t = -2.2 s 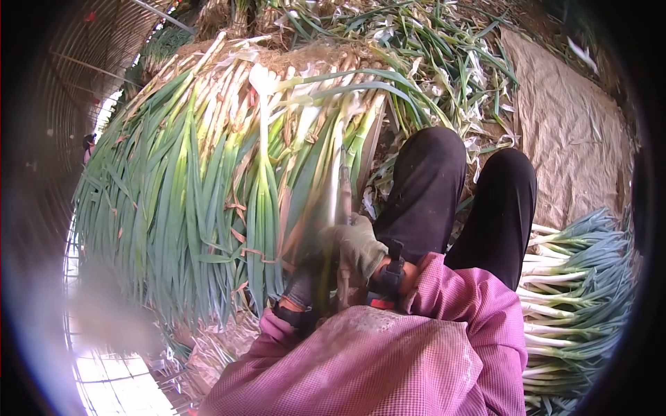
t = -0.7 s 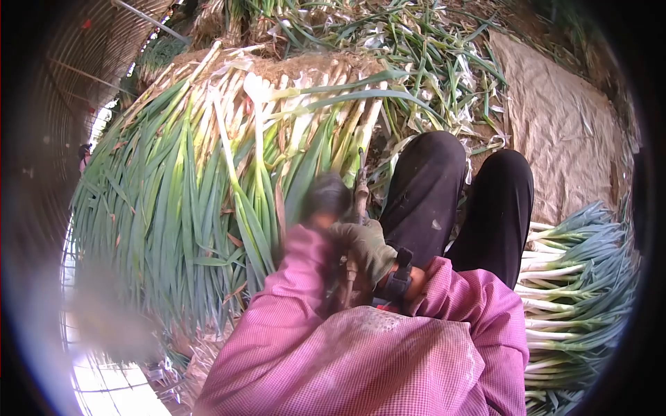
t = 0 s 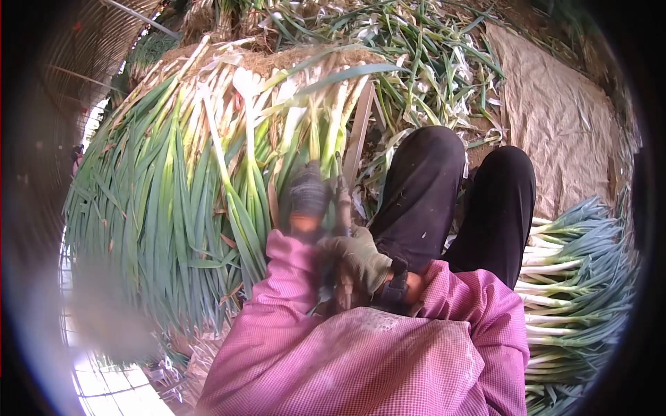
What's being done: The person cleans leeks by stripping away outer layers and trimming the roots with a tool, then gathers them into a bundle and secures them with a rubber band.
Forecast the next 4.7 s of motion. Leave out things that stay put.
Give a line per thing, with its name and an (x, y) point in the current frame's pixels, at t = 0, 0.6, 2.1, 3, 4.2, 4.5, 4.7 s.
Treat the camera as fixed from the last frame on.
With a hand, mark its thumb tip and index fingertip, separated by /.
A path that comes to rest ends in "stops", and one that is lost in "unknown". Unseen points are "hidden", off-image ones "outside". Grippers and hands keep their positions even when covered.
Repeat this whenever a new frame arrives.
slim metal trimming tool: (343, 213) (339, 212) (340, 207) (333, 207) (342, 207) (348, 202) (348, 198)
thick leek: (327, 161) (322, 200) (323, 211) (313, 239) (179, 187) (219, 178) (219, 178)
left hand: (329, 179)/(318, 166) (320, 233)/(310, 226) (326, 239)/(315, 231) (312, 244)/(322, 243) (186, 192)/(183, 190) (285, 164)/(278, 151) (322, 159)/(312, 138)
right hand: (321, 243)/(324, 236) (317, 228)/(317, 223) (317, 224)/(320, 221) (317, 235)/(319, 226) (321, 233)/(320, 230) (321, 225)/(321, 221) (323, 222)/(324, 217)

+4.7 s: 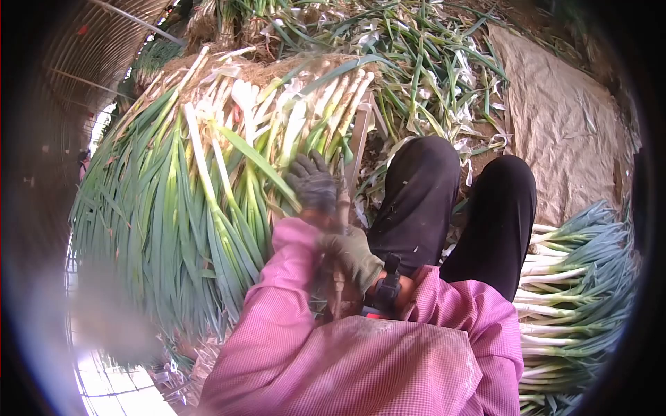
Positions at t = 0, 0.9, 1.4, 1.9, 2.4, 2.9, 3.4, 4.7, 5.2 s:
slim metal trimming tool: (343, 213) (339, 215) (325, 214) (322, 210) (317, 223) (317, 235) (303, 238) (320, 227) (311, 227)
slender leek: hidden (298, 131) (298, 131) (298, 131) (299, 154) (298, 200) (293, 237) (297, 249) (282, 254)
left hand: (321, 172)/(310, 151) (301, 172)/(298, 163) (294, 168)/(281, 156) (269, 133)/(261, 125) (308, 170)/(295, 173) (305, 230)/(293, 217) (311, 270)/(300, 262) (290, 265)/(305, 271) (278, 275)/(297, 284)
right hand: (318, 238)/(320, 231) (318, 239)/(319, 228) (309, 248)/(312, 244) (308, 242)/(311, 241) (303, 254)/(304, 247) (301, 267)/(304, 261) (291, 266)/(298, 265) (299, 256)/(300, 249) (297, 261)/(302, 253)

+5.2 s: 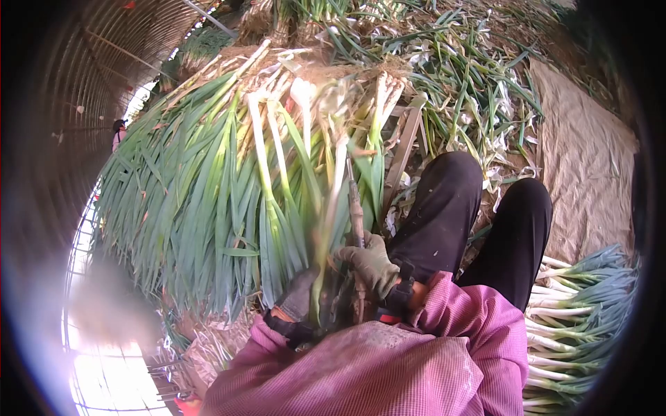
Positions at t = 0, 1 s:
slim metal trimming tool: (356, 218) (380, 208)
slender leek: (325, 239) (275, 174)
left hand: (314, 261)/(328, 273) (370, 165)/(361, 155)
right hand: (338, 248)/(342, 242) (355, 225)/(355, 221)

